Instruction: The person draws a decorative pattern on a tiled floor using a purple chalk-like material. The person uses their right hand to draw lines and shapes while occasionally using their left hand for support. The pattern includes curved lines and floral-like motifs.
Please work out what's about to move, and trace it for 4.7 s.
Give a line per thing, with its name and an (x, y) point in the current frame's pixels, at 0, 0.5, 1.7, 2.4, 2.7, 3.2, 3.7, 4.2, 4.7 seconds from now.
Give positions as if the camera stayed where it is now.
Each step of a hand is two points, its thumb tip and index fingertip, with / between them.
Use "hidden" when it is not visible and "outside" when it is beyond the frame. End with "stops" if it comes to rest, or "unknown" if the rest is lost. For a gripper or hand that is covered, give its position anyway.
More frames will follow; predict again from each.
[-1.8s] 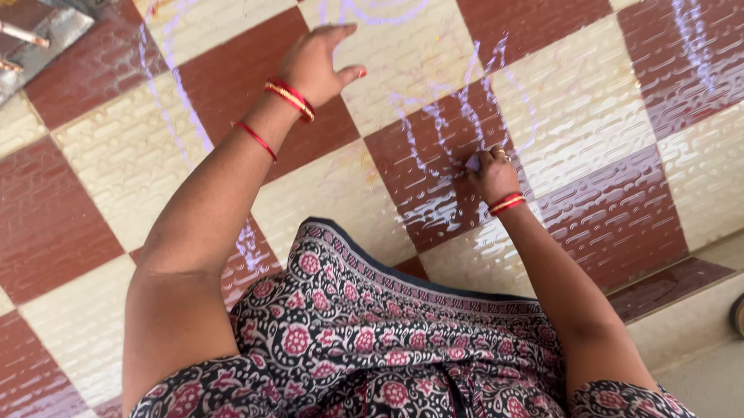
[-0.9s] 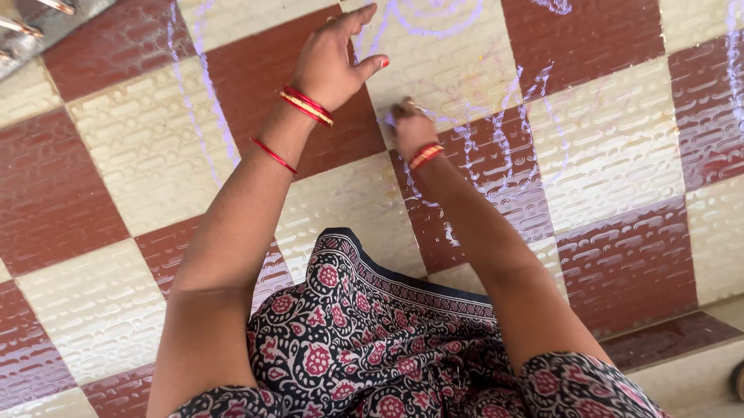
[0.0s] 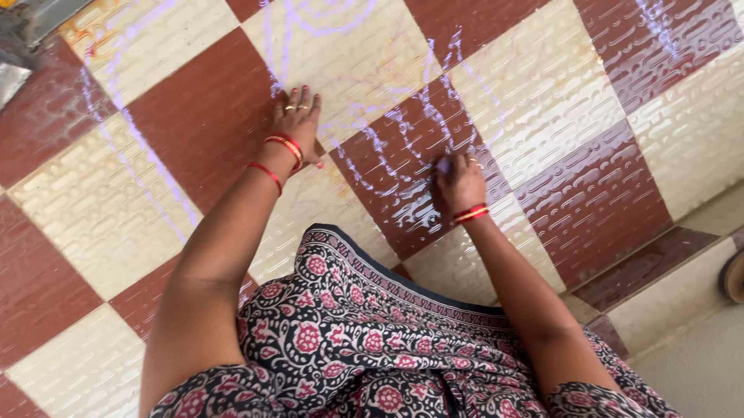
purple chalk piece: (444, 166) (502, 102) (502, 51) (435, 177) (358, 182) (312, 199) (316, 192) (461, 164) (477, 226)
left hand: (319, 167)/(316, 94) (308, 162)/(313, 96) (308, 162)/(312, 94) (281, 159)/(256, 105) (260, 147)/(220, 98) (239, 147)/(189, 102) (258, 137)/(214, 88) (296, 125)/(265, 72) (329, 119)/(312, 64)
right hand: (438, 172)/(453, 157) (496, 104)/(506, 95) (500, 53)/(508, 46) (429, 184)/(442, 168) (356, 183)/(362, 165) (319, 201)/(308, 188) (325, 199)/(312, 181) (454, 171)/(465, 153) (474, 237)/(483, 224)

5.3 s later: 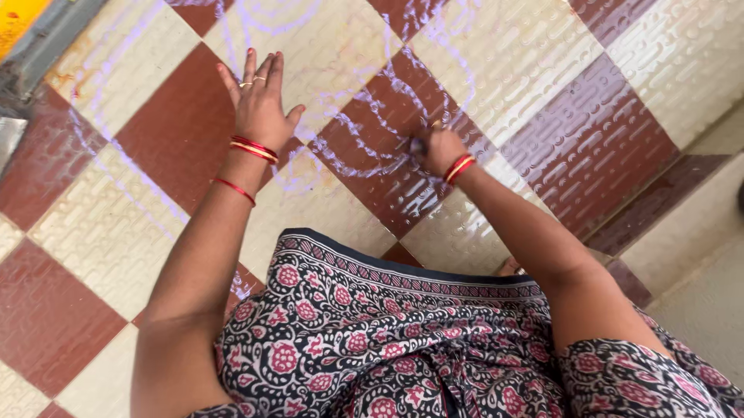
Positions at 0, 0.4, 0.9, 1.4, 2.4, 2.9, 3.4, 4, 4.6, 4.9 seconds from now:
purple chalk piece: (416, 145) (484, 184) (428, 133) (522, 149) (517, 148) (419, 140) (435, 239) (433, 125) (434, 216) (479, 105)
left hand: (303, 108)/(276, 51) (311, 103)/(288, 44) (319, 112)/(299, 53) (314, 105)/(292, 45) (328, 101)/(306, 39) (321, 103)/(295, 40) (325, 100)/(301, 39) (318, 107)/(293, 43) (327, 106)/(304, 42) (321, 105)/(299, 43)
right hand: (417, 151)/(421, 134) (481, 192)/(489, 182) (429, 139)/(431, 127) (520, 157)/(520, 146) (520, 154)/(535, 151) (419, 147)/(418, 136) (438, 246)/(435, 232) (429, 131)/(439, 121) (436, 216)/(434, 209) (471, 103)/(480, 96)

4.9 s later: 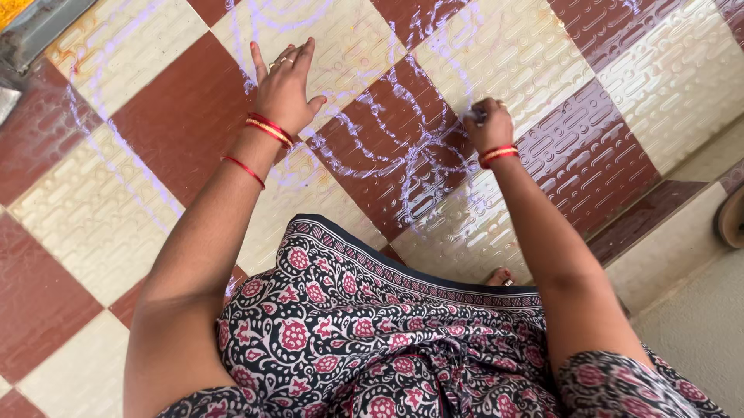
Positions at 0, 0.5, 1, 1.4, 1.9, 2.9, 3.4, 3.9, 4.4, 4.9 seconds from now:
purple chalk piece: (474, 117) (518, 105) (502, 104) (444, 137) (398, 205) (365, 221) (373, 216) (382, 172) (388, 117) (417, 141)
left hand: (323, 102)/(307, 39) (315, 106)/(301, 49) (335, 105)/(327, 48) (323, 110)/(313, 50) (307, 104)/(288, 43) (300, 102)/(276, 43) (299, 98)/(272, 32) (292, 105)/(266, 44) (288, 108)/(264, 53) (273, 124)/(253, 79)
right hand: (467, 115)/(476, 108) (507, 105)/(516, 102) (494, 107)/(503, 106) (436, 140)/(441, 130) (396, 206)/(399, 199) (364, 221)/(362, 209) (374, 215)/(372, 205) (387, 180)/(382, 163) (389, 116)/(390, 102) (419, 143)/(417, 128)

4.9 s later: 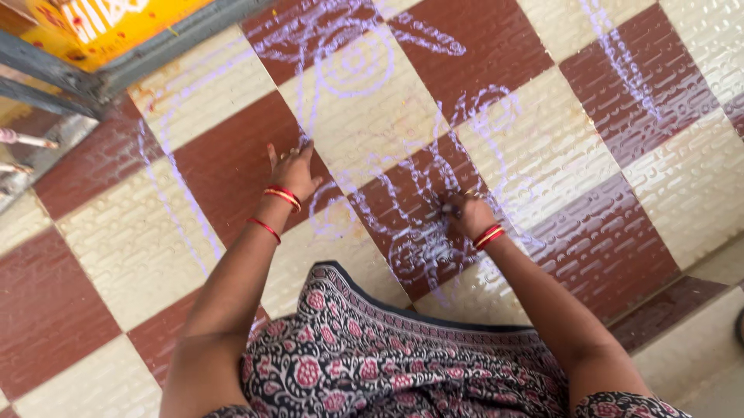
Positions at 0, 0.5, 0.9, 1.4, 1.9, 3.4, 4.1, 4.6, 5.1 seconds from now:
purple chalk piece: (448, 209) (474, 182) (467, 130) (474, 187) (419, 212) (390, 135) (409, 97) (371, 128) (429, 135)
left hand: (319, 180)/(309, 139) (310, 189)/(309, 147) (305, 199)/(312, 156) (302, 195)/(308, 150) (298, 185)/(295, 140) (300, 199)/(296, 151) stops
right hand: (450, 212)/(449, 198) (464, 185)/(467, 178) (465, 136)/(471, 128) (464, 190)/(474, 188) (419, 213)/(416, 198) (393, 139)/(389, 127) (410, 101)/(409, 89) (377, 130)/(369, 120) (426, 140)/(424, 132)

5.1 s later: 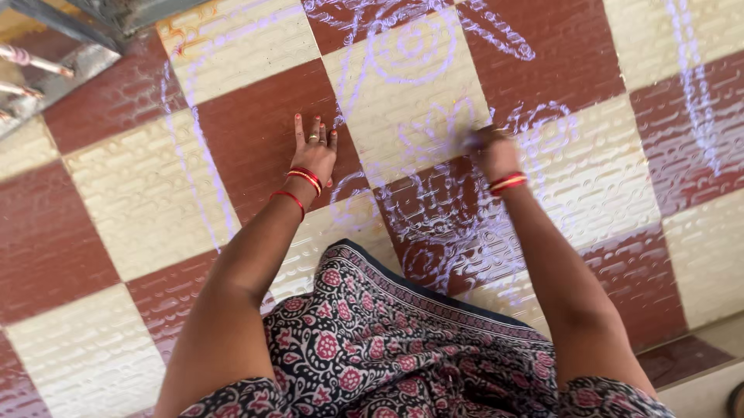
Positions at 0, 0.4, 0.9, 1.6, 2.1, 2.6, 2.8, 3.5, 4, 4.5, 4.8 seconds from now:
purple chalk piece: (474, 140) (637, 230) (629, 158) (592, 72) (636, 235) (644, 211) (617, 93) (618, 181) (644, 271) (620, 70) (602, 65)
left hand: (323, 184)/(331, 131) (337, 178)/(346, 121) (360, 161)/(383, 104) (364, 151)/(386, 102) (364, 157)/(389, 102) (365, 155)/(388, 101) (365, 155)/(388, 102) (363, 153)/(387, 103) (365, 157)/(390, 102) (367, 152)/(387, 101) (367, 149)/(387, 99)
right hand: (469, 146)/(470, 137) (631, 219)/(650, 221) (616, 155)/(633, 145) (596, 70)/(598, 69) (631, 240)/(643, 230) (645, 206)/(648, 202) (621, 90)/(626, 83) (611, 184)/(622, 177) (648, 267)/(653, 261) (623, 66)/(629, 66) (606, 68)/(611, 62)

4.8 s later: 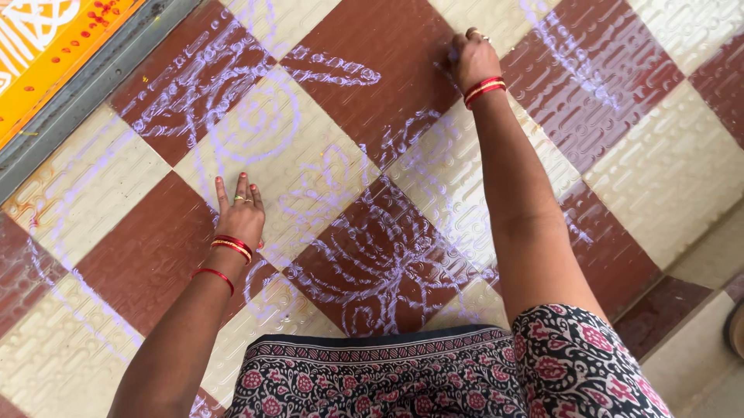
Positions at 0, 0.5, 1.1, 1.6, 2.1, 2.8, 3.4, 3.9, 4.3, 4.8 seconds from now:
purple chalk piece: (453, 53) (560, 181) (596, 197) (532, 130) (534, 113) (533, 157) (374, 210) (214, 307) (181, 297) (311, 410)
left hand: (255, 238)/(252, 183) (255, 240)/(252, 184) (254, 244)/(251, 184) (253, 241)/(252, 184) (251, 240)/(250, 183) (253, 239)/(250, 182) (229, 256)/(204, 214) (115, 379)/(62, 358) (128, 372)/(87, 351) unknown
right hand: (458, 55)/(460, 47) (559, 179)/(563, 175) (597, 195)/(603, 190) (534, 129)/(541, 124) (534, 111)/(538, 109) (524, 155)/(534, 156) (373, 212)/(377, 204) (212, 315)/(212, 298) (181, 303)/(177, 293) (312, 417)/(315, 406)

